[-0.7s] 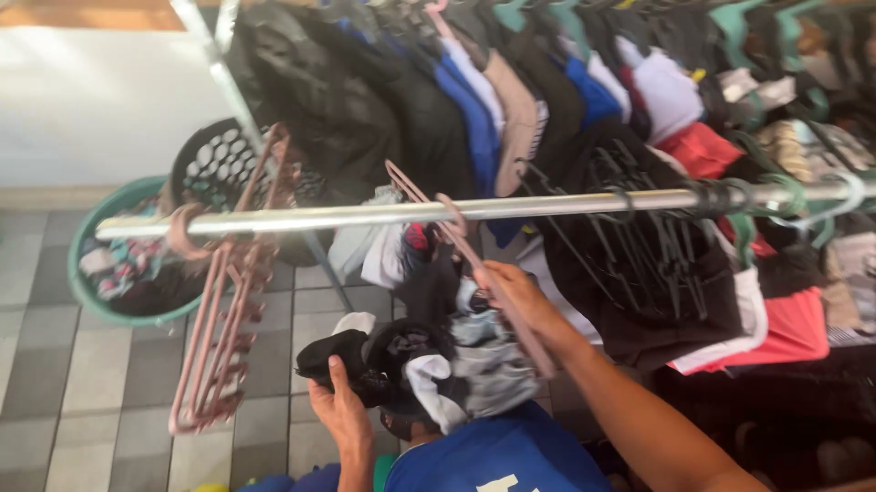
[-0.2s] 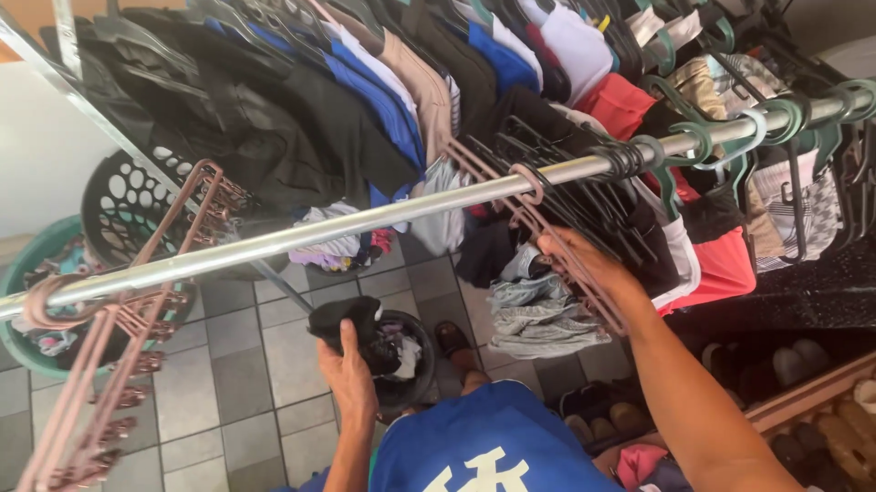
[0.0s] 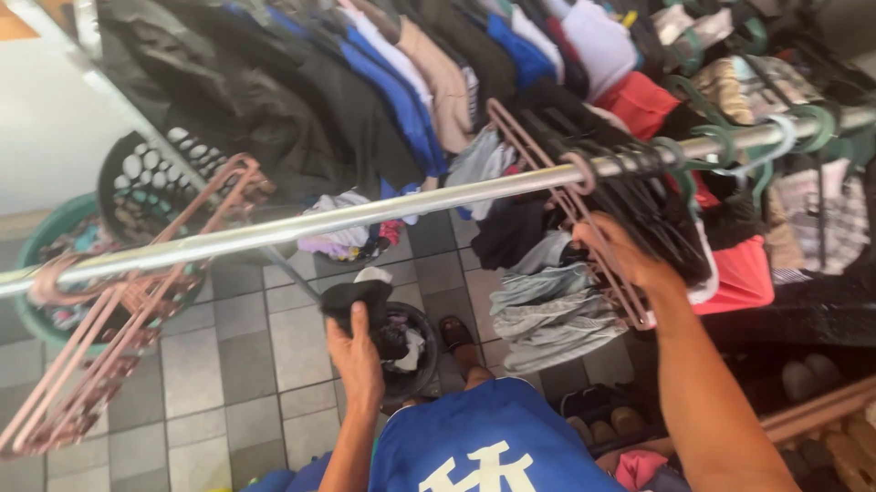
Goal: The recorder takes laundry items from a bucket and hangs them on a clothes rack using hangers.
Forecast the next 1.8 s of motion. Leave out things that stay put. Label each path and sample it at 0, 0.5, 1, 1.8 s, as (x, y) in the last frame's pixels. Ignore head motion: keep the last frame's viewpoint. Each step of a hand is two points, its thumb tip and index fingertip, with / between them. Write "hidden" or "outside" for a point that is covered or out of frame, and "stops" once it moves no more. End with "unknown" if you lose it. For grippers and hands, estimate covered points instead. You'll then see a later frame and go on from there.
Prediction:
pink clip hanger with clipped garments: (572, 221) (537, 231) stops
black socks: (356, 303) (366, 314) (331, 363) (341, 347)
white sock: (372, 276) hidden hidden (273, 422)
left hand: (355, 306)/(356, 296) (353, 337)/(358, 318) (317, 389)/(324, 363) (235, 430)/(248, 389)
right hand: (581, 233)/(574, 232) (618, 274)/(614, 270) (508, 400)/(540, 434) (290, 302)/(285, 308)

